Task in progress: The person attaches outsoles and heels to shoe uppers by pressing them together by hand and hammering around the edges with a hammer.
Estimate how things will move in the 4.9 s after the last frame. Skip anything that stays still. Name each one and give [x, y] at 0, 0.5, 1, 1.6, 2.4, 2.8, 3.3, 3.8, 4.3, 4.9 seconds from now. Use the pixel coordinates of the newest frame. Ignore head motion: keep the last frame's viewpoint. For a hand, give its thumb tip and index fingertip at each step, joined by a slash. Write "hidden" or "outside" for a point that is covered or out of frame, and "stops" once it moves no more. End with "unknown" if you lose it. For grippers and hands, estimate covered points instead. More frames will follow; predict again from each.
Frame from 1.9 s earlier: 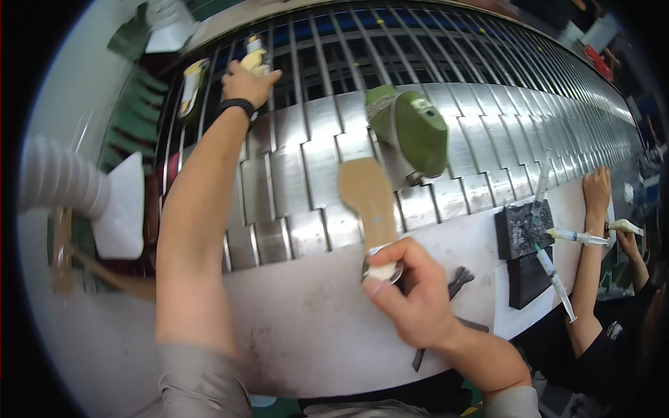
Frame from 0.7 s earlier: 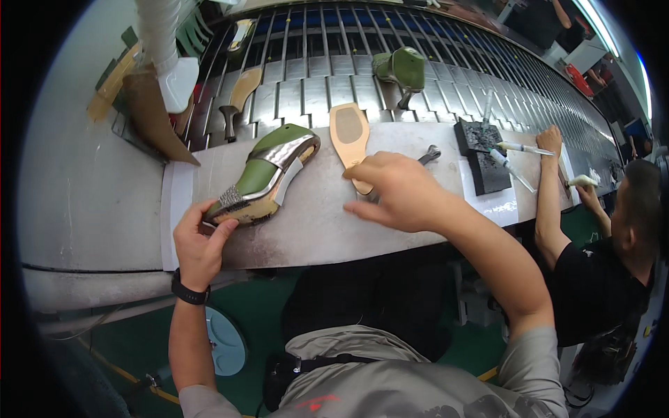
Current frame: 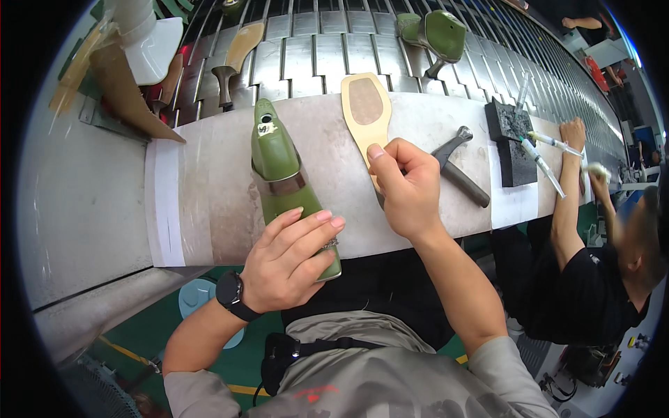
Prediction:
silver shoe upper on green last: [287, 190] [280, 221] [284, 169] [318, 177] [339, 246] [350, 251] [335, 249] [349, 242] [361, 228] [329, 221]
tan outsole with metallic heel: [371, 134] [398, 175] [397, 235] [397, 251] [370, 313] [368, 319] [357, 322] [376, 311] [387, 305] [409, 237]
left hand: [323, 263]/[329, 251] [212, 202]/[247, 132] [215, 68]/[272, 55] [266, 62]/[324, 49] outside/[400, 163] [376, 390]/[407, 191] [358, 331]/[396, 192] [366, 324]/[412, 195] [342, 275]/[421, 168] [329, 99]/[406, 73]
right hand: [369, 149]/[373, 175] [408, 231]/[412, 212] [380, 276]/[364, 279] [386, 269]/[376, 259] [361, 323]/[340, 324] [361, 332]/[343, 336] [352, 329]/[334, 338] [368, 324]/[343, 328] [380, 321]/[345, 306] [433, 204]/[370, 216]

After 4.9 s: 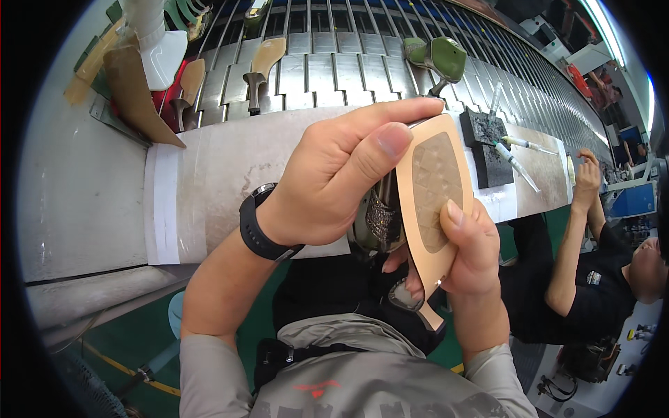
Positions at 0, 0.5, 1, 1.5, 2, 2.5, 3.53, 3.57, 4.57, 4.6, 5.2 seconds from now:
silver shoe upper on green last: [380, 209] [369, 201] [328, 251] [298, 254] [309, 186] [318, 184] [316, 199] [313, 195] [291, 212] [292, 212] [301, 208]
tan outsole with metallic heel: [433, 219] [426, 206] [367, 294] [295, 311] [320, 238] [333, 244] [353, 226] [353, 226] [310, 225] [310, 225] [327, 204]
left hand: [401, 129]/[428, 106] [394, 139]/[420, 91] [310, 285]/[353, 212] [247, 267]/[265, 236] [250, 243]/[246, 229] [291, 234]/[289, 214] [357, 162]/[343, 136] [361, 157]/[348, 133] [273, 136]/[324, 159] [273, 137]/[324, 159] [326, 115]/[337, 126]
right hand: [446, 197]/[398, 209] [438, 185]/[395, 198] [389, 304]/[369, 300] [313, 318]/[317, 311] [312, 244]/[332, 238] [334, 236]/[341, 227] [399, 203]/[394, 190] [401, 199]/[396, 186] [324, 220]/[317, 194] [324, 220]/[316, 194] [335, 171]/[329, 145]

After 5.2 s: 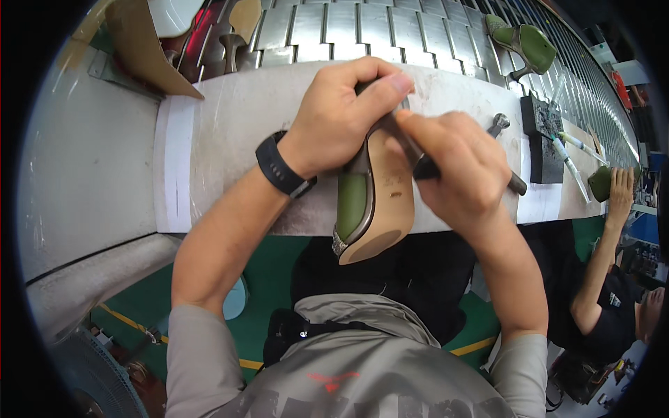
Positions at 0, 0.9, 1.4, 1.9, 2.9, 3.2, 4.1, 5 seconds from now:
silver shoe upper on green last: [355, 183] [372, 180] [378, 185] [377, 183] [384, 186] [384, 190] [348, 143] [371, 151]
tan outsole with metallic heel: [391, 183] [411, 179] [416, 185] [417, 182] [419, 184] [422, 174] [377, 135] [376, 181]
left hand: [401, 74]/[407, 89] [425, 87]/[420, 87] [435, 88]/[427, 89] [432, 85]/[424, 86] [430, 63]/[421, 83] [428, 67]/[423, 88] [310, 86]/[310, 81] [373, 202]/[364, 148]
right hand: [404, 143]/[407, 112] [389, 135]/[398, 137] [397, 139]/[402, 112] [400, 150]/[398, 133] [404, 153]/[406, 127] [411, 179]/[412, 140] [354, 149]/[385, 115] [377, 187]/[385, 151]

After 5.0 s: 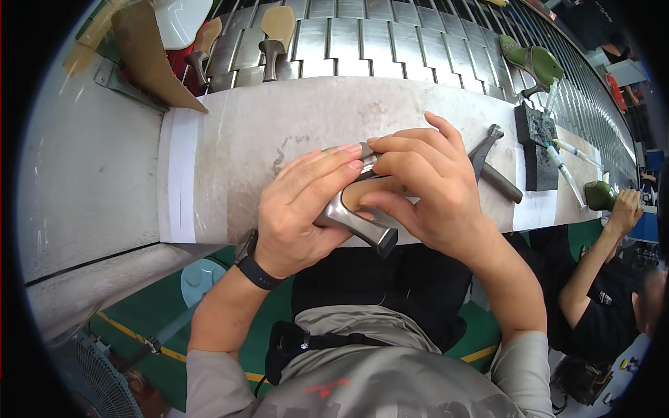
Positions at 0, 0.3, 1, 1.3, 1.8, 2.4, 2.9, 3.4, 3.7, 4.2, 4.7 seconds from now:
silver shoe upper on green last: [366, 162] [361, 162] [387, 167] [388, 167] [392, 174] [401, 170] [401, 176] [399, 171] [411, 169] [421, 166] [423, 173]
tan outsole with metallic heel: [371, 190] [365, 191] [388, 199] [389, 198] [398, 200] [398, 203] [405, 202] [413, 195] [427, 185] [435, 180] [437, 186]
dark cobbler's hammer: [483, 167] [483, 167] [483, 167] [483, 167] [483, 167] [483, 167] [483, 167] [483, 167] [478, 167] [536, 195] [532, 198]
left hand: [369, 210]/[359, 159] [368, 210]/[355, 164] [373, 226]/[384, 158] [372, 220]/[386, 162] [373, 218]/[389, 168] [386, 240]/[393, 170] [387, 206]/[400, 145] [381, 206]/[394, 146] [412, 187]/[433, 120] [427, 193]/[445, 114] [426, 197]/[447, 115]
right hand: [372, 196]/[379, 162] [372, 189]/[386, 174] [393, 201]/[399, 153] [389, 207]/[396, 152] [399, 207]/[399, 162] [404, 204]/[412, 148] [411, 199]/[414, 151] [450, 178]/[468, 135] [483, 182]/[497, 158] [514, 212]/[510, 167] [489, 207]/[490, 160]

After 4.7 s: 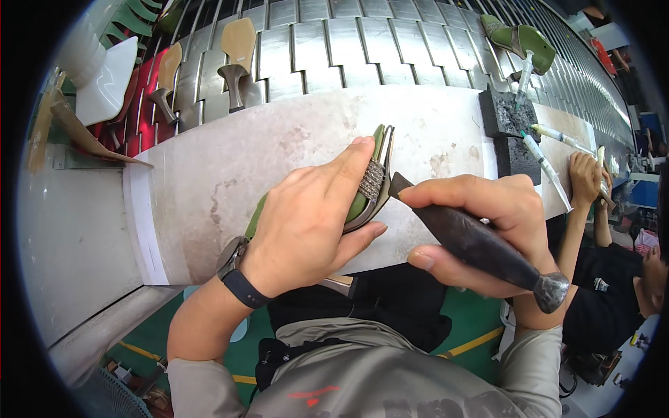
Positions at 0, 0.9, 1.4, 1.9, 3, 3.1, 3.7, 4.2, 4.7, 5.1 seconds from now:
silver shoe upper on green last: [353, 204] [339, 193] [335, 210] [326, 212] [319, 207] [314, 210] [315, 218] [310, 220] [308, 217] [303, 221]
tan outsole with metallic heel: [371, 216] [368, 217] [350, 221] [348, 218] [336, 229] [334, 227] [330, 231] [325, 232] [324, 232] [317, 236]
dark cobbler's hammer: [473, 240] [456, 181] [487, 163] [462, 249] [435, 176] [429, 156] [440, 183] [407, 252] [410, 159] [370, 274]
left hand: [368, 225]/[372, 132] [364, 234]/[377, 153] [352, 225]/[366, 154] [345, 223]/[360, 158] [330, 238]/[346, 159] [326, 239]/[339, 159] [318, 232]/[331, 160] [320, 232]/[334, 158] [321, 240]/[324, 152] [320, 238]/[315, 151]
right hand: [418, 249]/[415, 192] [414, 229]/[399, 178] [398, 185]/[390, 181] [414, 223]/[411, 176] [395, 191]/[379, 168] [390, 158]/[375, 143] [388, 184]/[370, 161] [363, 245]/[358, 207] [372, 151]/[365, 136] [342, 269]/[341, 230]

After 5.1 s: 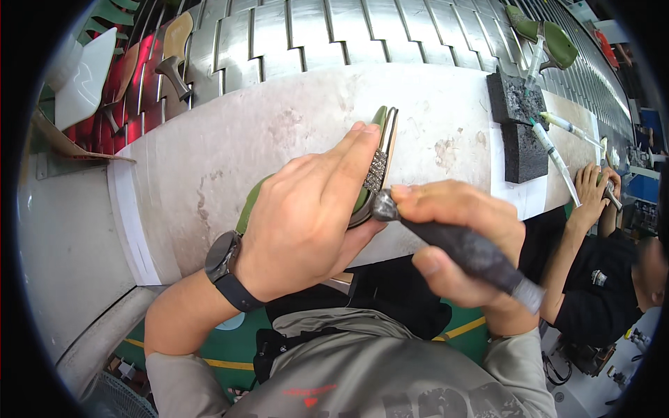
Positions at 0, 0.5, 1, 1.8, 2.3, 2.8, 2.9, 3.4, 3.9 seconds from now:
silver shoe upper on green last: [353, 199] [345, 201] [328, 197] [328, 202] [347, 200] [345, 203] [339, 201] [303, 249] [304, 288]
tan outsole with metallic heel: [369, 214] [357, 221] [337, 234] [337, 236] [362, 219] [363, 221] [357, 218] [371, 256] [387, 308]
dark cobbler's hammer: [460, 246] [400, 304] [358, 312] [355, 322] [469, 231] [481, 133] [474, 117] [541, 361] hidden
left hand: [363, 217]/[376, 122] [350, 230]/[365, 126] [325, 211]/[325, 161] [316, 206]/[323, 164] [373, 216]/[361, 108] [360, 219]/[362, 112] [353, 217]/[353, 115] [415, 289]/[418, 59] [393, 296]/[437, 225]
right hand: [408, 247]/[410, 205] [357, 285]/[377, 250] [325, 302]/[330, 266] [321, 297]/[332, 269] [424, 229]/[426, 189] [442, 112]/[422, 108] [448, 84]/[420, 89] [467, 396]/[513, 294] unknown

